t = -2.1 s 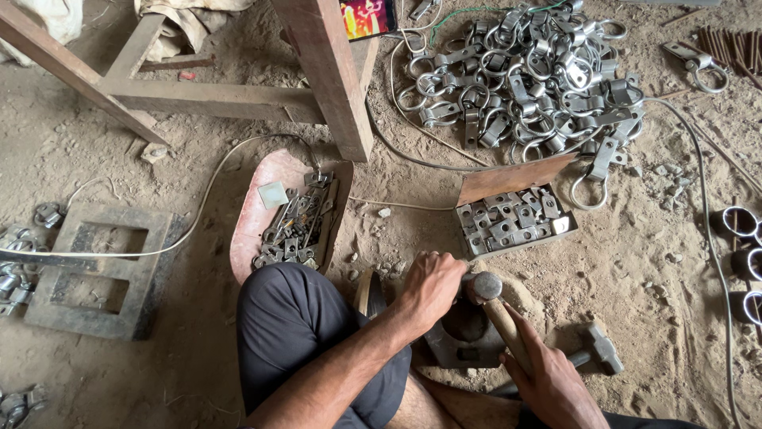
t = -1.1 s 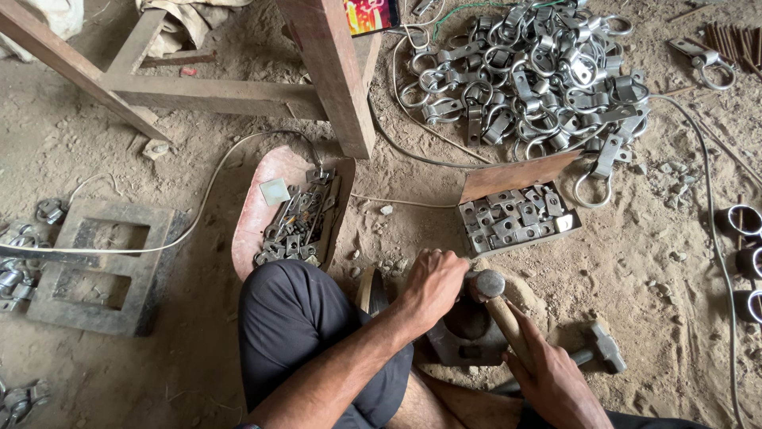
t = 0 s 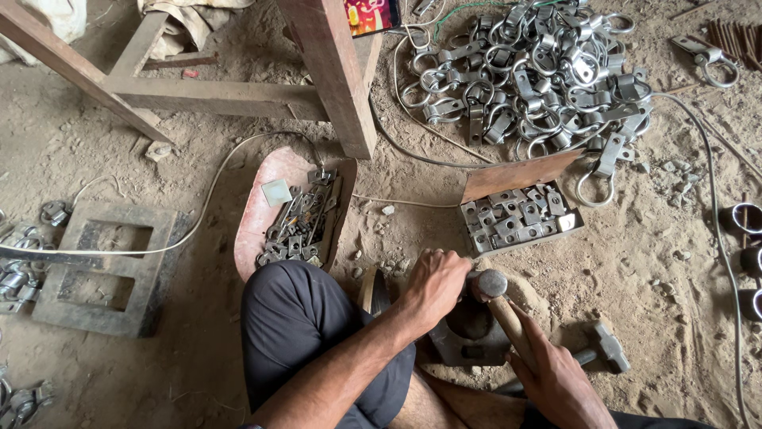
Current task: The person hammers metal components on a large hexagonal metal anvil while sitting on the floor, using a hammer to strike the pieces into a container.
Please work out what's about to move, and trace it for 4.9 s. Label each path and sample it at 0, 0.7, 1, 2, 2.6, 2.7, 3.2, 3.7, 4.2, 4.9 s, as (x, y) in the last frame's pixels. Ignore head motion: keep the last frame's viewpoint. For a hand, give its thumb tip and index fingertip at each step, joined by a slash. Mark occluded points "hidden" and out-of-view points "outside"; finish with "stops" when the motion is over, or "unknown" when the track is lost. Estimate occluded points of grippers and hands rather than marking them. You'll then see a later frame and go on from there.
right hand: (508, 351)/(519, 305) (511, 357)/(523, 305) (513, 358)/(525, 310) (512, 358)/(522, 309) (512, 357)/(523, 310) (508, 354)/(519, 311) (511, 355)/(523, 314) (512, 357)/(525, 313) (511, 356)/(524, 312) (503, 352)/(501, 296)

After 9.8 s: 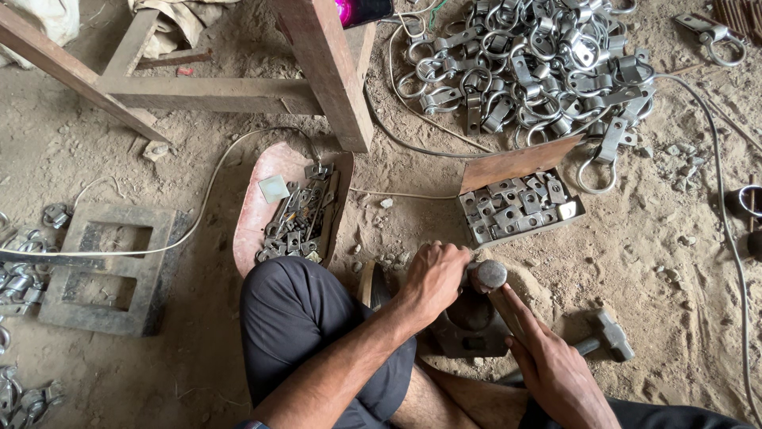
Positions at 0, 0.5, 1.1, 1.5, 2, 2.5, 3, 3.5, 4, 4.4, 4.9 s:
wooden-handled hammer: (502, 303) (502, 302) (500, 303) (501, 303) (501, 302) (501, 303) (501, 302) (501, 300) (516, 291) (485, 287) (478, 288)
left hand: (448, 271)/(455, 260) (447, 276)/(456, 258) (446, 271)/(457, 254) (445, 274)/(457, 257) (445, 275)/(458, 253) (451, 282)/(459, 256) (446, 274)/(459, 256) (449, 277)/(458, 256) (425, 250)/(428, 224) (416, 240)/(421, 217) (459, 271)/(462, 257)
right hand: (508, 340)/(507, 282) (508, 340)/(507, 283) (508, 339)/(504, 282) (507, 339)/(504, 282) (507, 339)/(505, 282) (507, 339)/(505, 282) (509, 341)/(506, 282) (509, 338)/(510, 282) (527, 333)/(520, 285) (493, 323)/(485, 283) (488, 328)/(477, 270)

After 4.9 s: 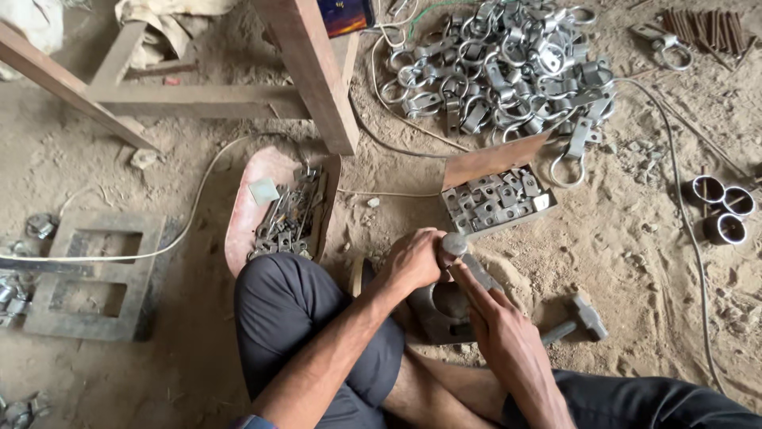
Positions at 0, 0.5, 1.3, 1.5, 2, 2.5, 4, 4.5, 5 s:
wooden-handled hammer: (463, 273) (477, 278) (475, 275) (478, 274) (475, 280) (477, 286) (474, 280) (484, 272) (487, 259)
small metal plate with hole: hidden hidden hidden hidden hidden hidden (430, 239) (432, 251) (424, 255)
left hand: (445, 261)/(447, 248) (451, 275)/(446, 251) (463, 195)/(473, 173) (467, 180)/(484, 168) (385, 192)/(398, 177) (279, 214)/(282, 185) (428, 233)/(430, 224) (429, 245)/(436, 235) (394, 210)/(406, 203)
right hand: (472, 311)/(462, 257) (484, 311)/(476, 265) (484, 313)/(481, 262) (486, 315)/(483, 264) (483, 323)/(479, 266) (479, 322)/(473, 272) (483, 316)/(472, 261) (490, 309)/(487, 259) (484, 293)/(495, 252)

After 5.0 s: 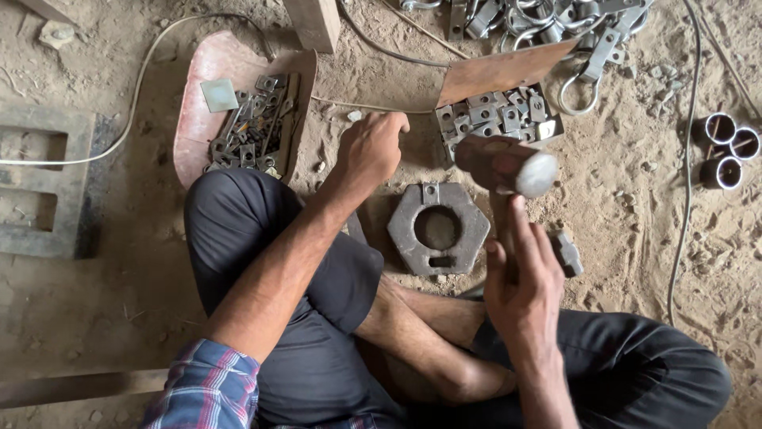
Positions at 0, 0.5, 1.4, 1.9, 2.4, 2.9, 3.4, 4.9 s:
wooden-handled hammer: (507, 203) (458, 205) (500, 208) (498, 204) (497, 201) (487, 201) (470, 197) (454, 202)
small metal plate with hole: (431, 193) (430, 169) (445, 178) (446, 179) (451, 177) (445, 179) hidden hidden
left hand: (387, 133)/(402, 127) (417, 173)/(440, 161) (427, 193)/(442, 175) (433, 204)/(436, 170) (433, 187)/(432, 166) (404, 156)/(415, 150) (388, 130)/(397, 123) (393, 130)/(402, 122)
right hand: (496, 241)/(519, 196) (460, 250)/(458, 192) (497, 248)/(505, 197) (496, 245)/(505, 192) (493, 241)/(500, 188) (485, 241)/(490, 188) (471, 237)/(475, 189) (461, 246)/(458, 193)

